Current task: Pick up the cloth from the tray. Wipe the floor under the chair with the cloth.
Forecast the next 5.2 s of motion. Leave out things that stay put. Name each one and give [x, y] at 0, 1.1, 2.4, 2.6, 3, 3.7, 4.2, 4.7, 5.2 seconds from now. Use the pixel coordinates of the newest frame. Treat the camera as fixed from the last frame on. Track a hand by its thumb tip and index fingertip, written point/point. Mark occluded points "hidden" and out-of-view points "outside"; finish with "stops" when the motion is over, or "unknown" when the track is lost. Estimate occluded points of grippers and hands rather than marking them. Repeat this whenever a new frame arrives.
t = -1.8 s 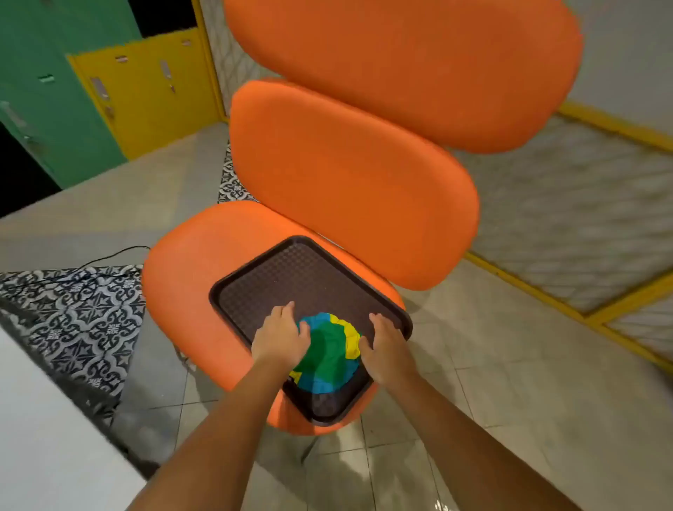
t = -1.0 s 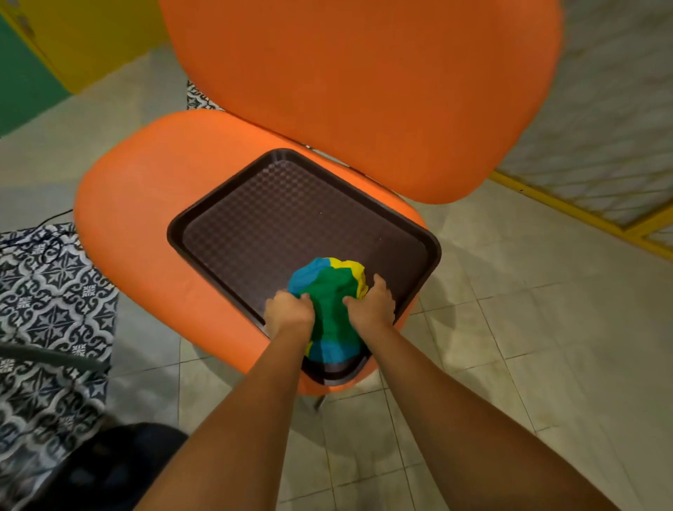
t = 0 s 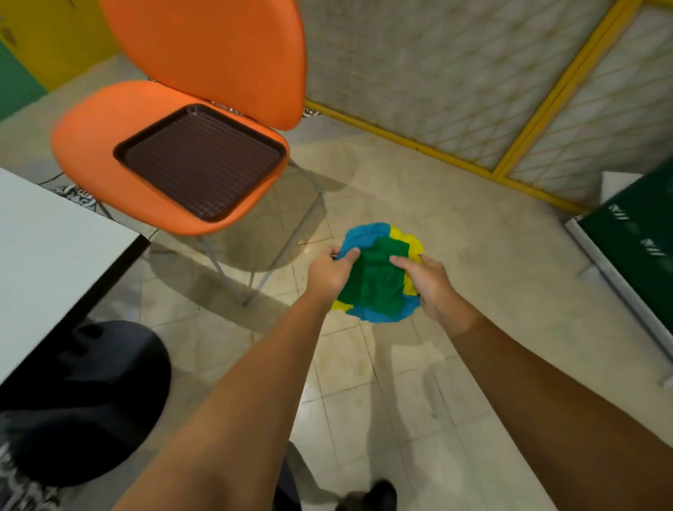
green, blue and yellow cloth: [377, 274] [365, 380] [374, 429] [351, 427] [370, 416] [355, 412] [337, 387] [314, 399] [301, 408]
left hand: [358, 246]/[352, 254] [352, 332]/[351, 352] [304, 369]/[306, 361] [291, 370]/[293, 363] [277, 372]/[278, 363] [272, 374]/[274, 363] [270, 372]/[272, 365] [261, 374]/[263, 367] [246, 371]/[249, 363]
right hand: [386, 258]/[390, 257] [355, 366]/[360, 359] [366, 424]/[372, 408] [342, 422]/[346, 405] [359, 413]/[363, 397] [346, 411]/[344, 397] [329, 383]/[328, 373] [303, 400]/[301, 387] [288, 417]/[284, 399]

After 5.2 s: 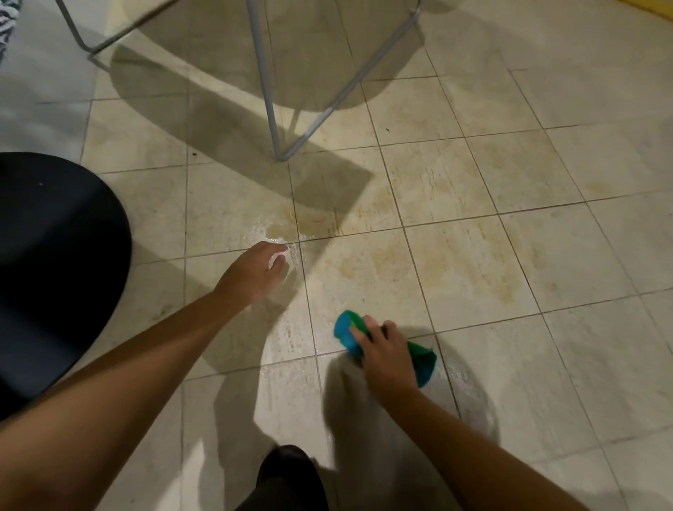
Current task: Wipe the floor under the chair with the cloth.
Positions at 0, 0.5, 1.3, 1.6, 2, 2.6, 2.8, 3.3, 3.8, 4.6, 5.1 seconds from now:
green, blue and yellow cloth: [385, 349] [408, 324] [348, 296] [401, 277] [336, 277] [328, 274] [354, 245] [314, 253] [310, 270] [314, 220] [273, 229]
left hand: [284, 257]/[288, 247] [257, 250]/[261, 238] [241, 249]/[243, 237] [242, 251]/[244, 239] [247, 247]/[250, 234] [230, 236]/[231, 224] [228, 232]/[229, 221] [233, 218]/[235, 207] [220, 222]/[219, 210] [212, 213]/[211, 201] [187, 211]/[184, 199]
right hand: [360, 362]/[354, 328] [388, 343]/[380, 312] [328, 300]/[317, 275] [380, 267]/[383, 242] [321, 276]/[304, 258] [311, 276]/[298, 252] [337, 237]/[330, 214] [297, 261]/[284, 243] [291, 279]/[278, 254] [290, 218]/[283, 200] [249, 231]/[242, 213]

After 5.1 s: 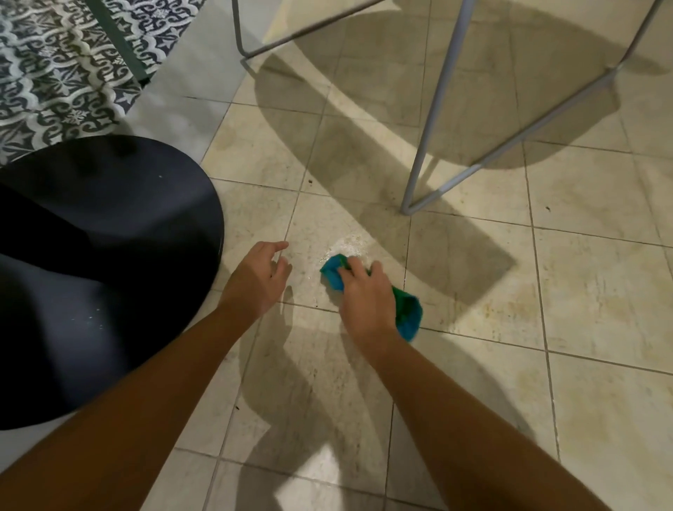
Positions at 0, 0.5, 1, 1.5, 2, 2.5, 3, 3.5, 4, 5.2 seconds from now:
green, blue and yellow cloth: [372, 296] [356, 308] [378, 307] [421, 268] [437, 338] [426, 336] [459, 327] [480, 323] [457, 352] outside
left hand: [288, 252]/[287, 235] [280, 250]/[280, 234] [279, 251]/[278, 234] [296, 259]/[296, 240] [334, 260]/[335, 241] [344, 273]/[345, 254] [364, 276]/[367, 257] [375, 273]/[379, 255] [379, 280]/[382, 259] [527, 339]/[531, 321]
right hand: [344, 290]/[342, 265] [328, 317]/[322, 288] [350, 310]/[342, 283] [404, 249]/[401, 231] [409, 342]/[403, 318] [392, 336]/[388, 313] [440, 307]/[439, 279] [462, 307]/[457, 283] [430, 354]/[424, 322] [624, 488]/[633, 440]

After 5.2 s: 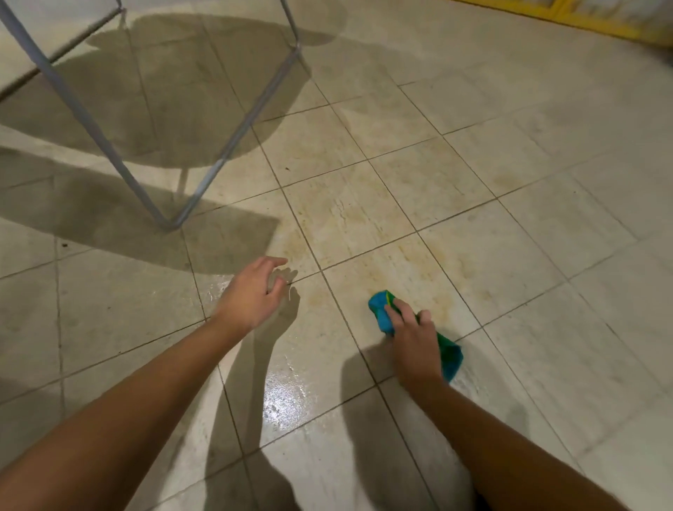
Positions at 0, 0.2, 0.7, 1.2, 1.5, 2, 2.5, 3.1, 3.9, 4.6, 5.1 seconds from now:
green, blue and yellow cloth: [415, 336] [375, 348] [437, 333] [491, 354] [455, 330] [497, 335] [486, 346] [482, 341] [498, 331] [486, 312] [452, 300]
left hand: [280, 273]/[285, 258] [296, 270]/[300, 254] [304, 272]/[308, 257] [337, 272]/[339, 259] [329, 271]/[335, 257] [333, 267]/[339, 254] [355, 254]/[359, 240] [400, 230]/[400, 215] [434, 199]/[427, 184] [377, 198]/[377, 186] [359, 212]/[360, 202]
right hand: [394, 327]/[386, 295] [357, 379]/[345, 343] [420, 332]/[422, 290] [463, 347]/[463, 318] [438, 316]/[440, 286] [480, 316]/[479, 291] [462, 353]/[453, 322] [460, 336]/[447, 308] [476, 335]/[477, 302] [475, 345]/[459, 313] [437, 283]/[431, 260]

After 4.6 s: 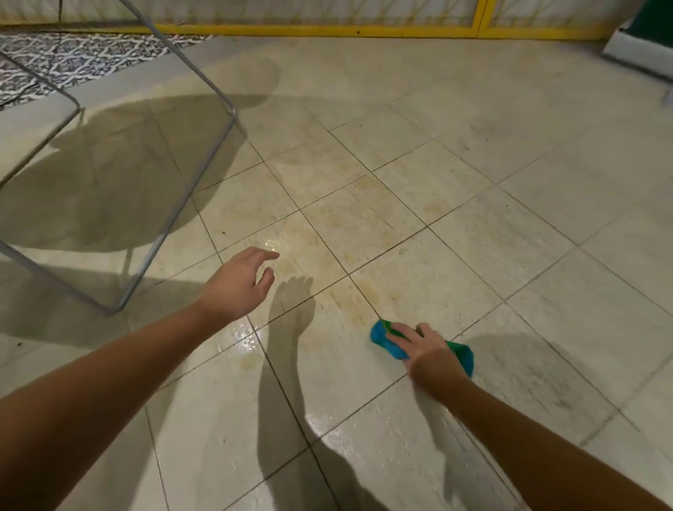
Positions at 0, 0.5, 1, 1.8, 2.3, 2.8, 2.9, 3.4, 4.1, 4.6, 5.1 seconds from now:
green, blue and yellow cloth: [422, 349] [381, 344] [388, 338] [321, 374] [341, 369] [362, 354] [331, 367] [344, 357] [309, 373] [296, 354] [251, 349]
left hand: [272, 265]/[278, 250] [274, 272]/[279, 260] [257, 288]/[267, 275] [223, 284]/[231, 270] [208, 291]/[218, 277] [195, 291]/[202, 275] [192, 290]/[200, 274] [183, 295]/[190, 279] [171, 297]/[179, 281] [135, 322]/[145, 305] [121, 333]/[134, 318]
right hand: [415, 385]/[396, 353] [364, 328]/[359, 304] [374, 326]/[373, 300] [298, 388]/[291, 360] [313, 383]/[308, 351] [346, 347]/[339, 315] [313, 363]/[299, 332] [331, 350]/[324, 319] [291, 374]/[281, 346] [281, 353]/[270, 326] [243, 370]/[228, 346]

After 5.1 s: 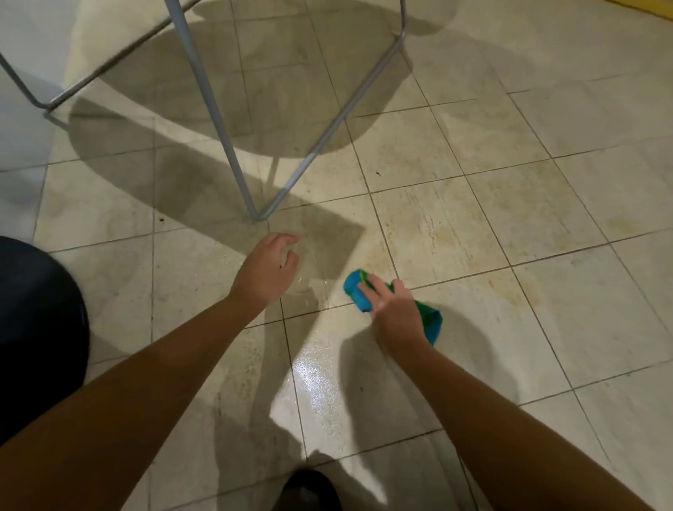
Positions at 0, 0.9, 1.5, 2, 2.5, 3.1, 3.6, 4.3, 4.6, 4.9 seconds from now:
green, blue and yellow cloth: [392, 307] [391, 307] [384, 276] [359, 240] [331, 257] [329, 260] [362, 235] [357, 231] [306, 278] [248, 262]
left hand: [291, 249]/[298, 236] [256, 253]/[263, 238] [261, 242]/[266, 228] [258, 243]/[264, 228] [269, 237]/[276, 220] [256, 231]/[261, 215] [251, 227]/[256, 213] [233, 235]/[236, 222] [215, 234]/[219, 220] [178, 240]/[185, 226]
right hand: [378, 324]/[367, 295] [368, 330]/[364, 294] [362, 276]/[362, 249] [338, 244]/[330, 211] [313, 259]/[304, 227] [311, 280]/[301, 244] [343, 234]/[337, 208] [338, 229]/[332, 202] [283, 290]/[276, 262] [216, 274]/[225, 242]

